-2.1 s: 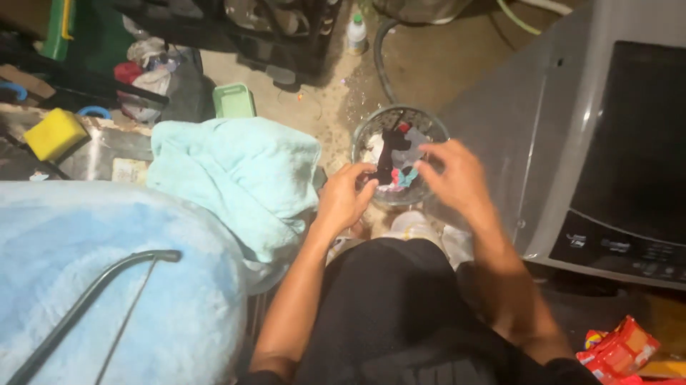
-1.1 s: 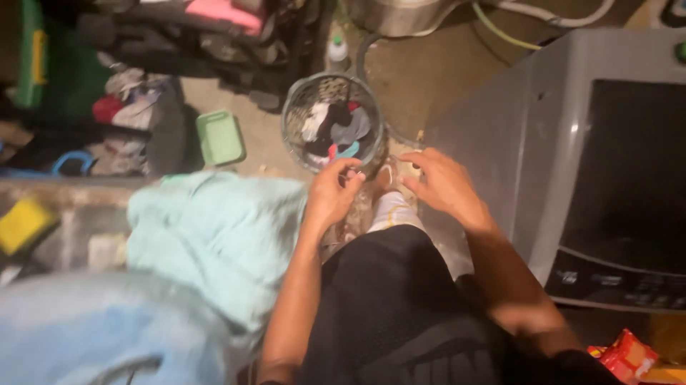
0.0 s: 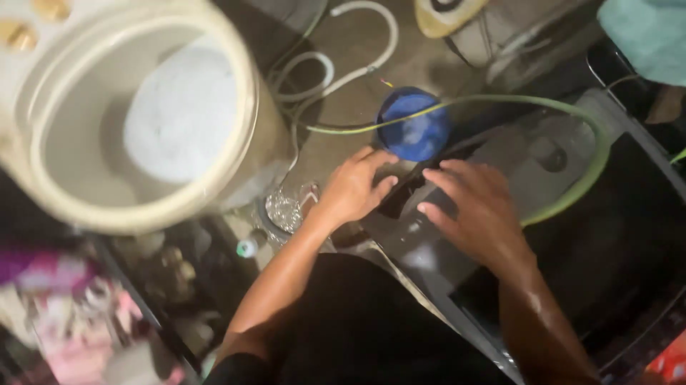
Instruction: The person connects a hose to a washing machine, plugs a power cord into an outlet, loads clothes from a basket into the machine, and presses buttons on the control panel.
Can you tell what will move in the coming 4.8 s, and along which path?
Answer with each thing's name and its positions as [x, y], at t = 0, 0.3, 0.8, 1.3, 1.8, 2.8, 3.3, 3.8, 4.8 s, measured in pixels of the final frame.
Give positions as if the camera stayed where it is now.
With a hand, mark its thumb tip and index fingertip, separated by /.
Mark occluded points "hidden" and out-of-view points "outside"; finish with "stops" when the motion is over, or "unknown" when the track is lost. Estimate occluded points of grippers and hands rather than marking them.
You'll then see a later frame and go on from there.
left hand: [393, 181]/[393, 157] [379, 108]/[384, 84] [406, 53]/[414, 31] outside outside outside outside outside outside
right hand: [425, 209]/[431, 173] [417, 117]/[436, 92] [433, 49]/[458, 33] outside outside outside outside outside outside

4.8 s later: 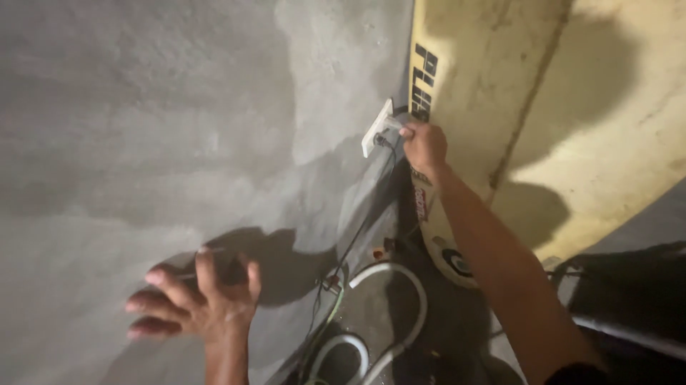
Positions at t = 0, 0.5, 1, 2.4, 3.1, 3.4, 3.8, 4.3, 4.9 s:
white power cord with plug: [399, 125] [411, 135] [411, 135] hidden hidden hidden hidden hidden hidden
left hand: [250, 261]/[193, 241] [320, 281]/[296, 261] outside outside unknown
right hand: [403, 128]/[404, 129] [449, 264]/[460, 244] outside outside unknown

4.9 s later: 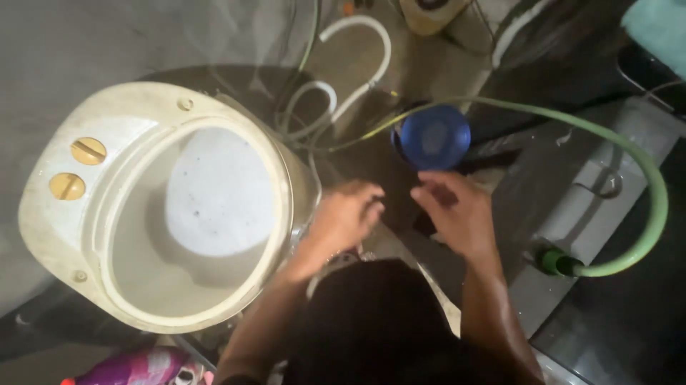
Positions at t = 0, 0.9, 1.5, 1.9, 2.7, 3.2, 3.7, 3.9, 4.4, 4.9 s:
left hand: [382, 210]/[382, 195] outside outside outside outside outside outside outside [503, 12]/outside [590, 223]/[601, 212]
right hand: [420, 195]/[428, 176] outside outside outside outside outside outside outside [498, 32]/[517, 17] [643, 241]/[684, 248]

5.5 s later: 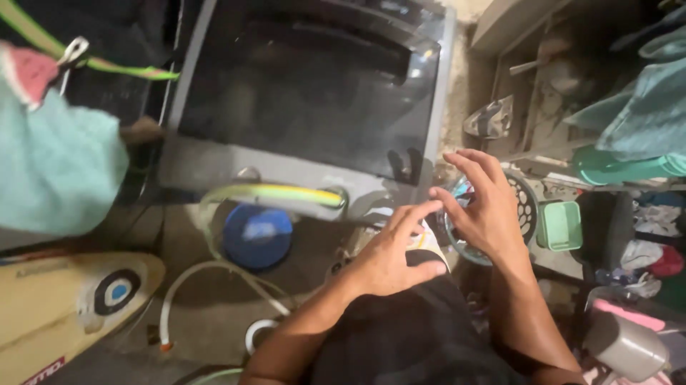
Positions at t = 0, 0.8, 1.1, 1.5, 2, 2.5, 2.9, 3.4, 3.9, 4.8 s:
left hand: [439, 268]/[437, 202] [477, 7]/outside outside outside outside outside outside outside stops
right hand: [434, 190]/[449, 153] [489, 9]/outside outside outside outside outside outside outside outside outside

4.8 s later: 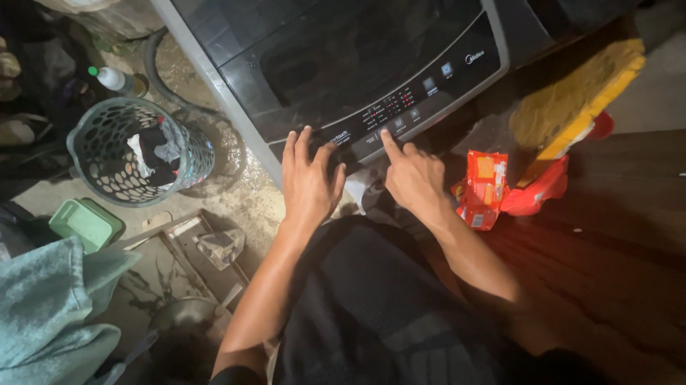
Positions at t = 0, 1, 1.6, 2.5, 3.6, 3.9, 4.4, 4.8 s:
left hand: [341, 169]/[332, 146] [339, 177]/[331, 153] [348, 176]/[342, 152] [355, 174]/[347, 150] [357, 173]/[349, 150] [352, 172]/[346, 150] [349, 172]/[342, 148] [348, 171]/[340, 146]
right hand: [394, 171]/[386, 134] [393, 171]/[387, 131] [412, 165]/[419, 126] [402, 175]/[402, 128] [405, 166]/[401, 122] stops

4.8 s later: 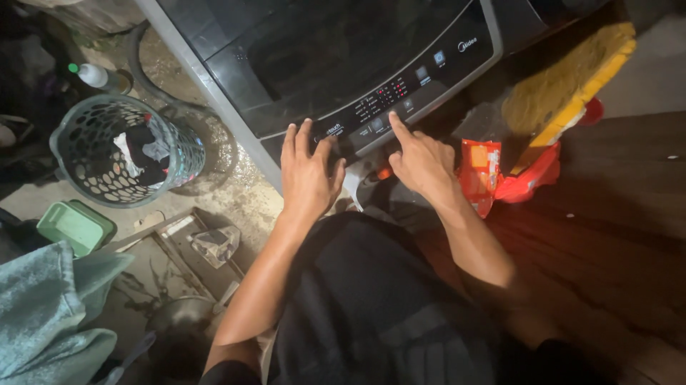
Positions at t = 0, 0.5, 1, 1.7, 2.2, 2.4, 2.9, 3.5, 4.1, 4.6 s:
right hand: [399, 158]/[396, 113] [407, 148]/[407, 107] stops

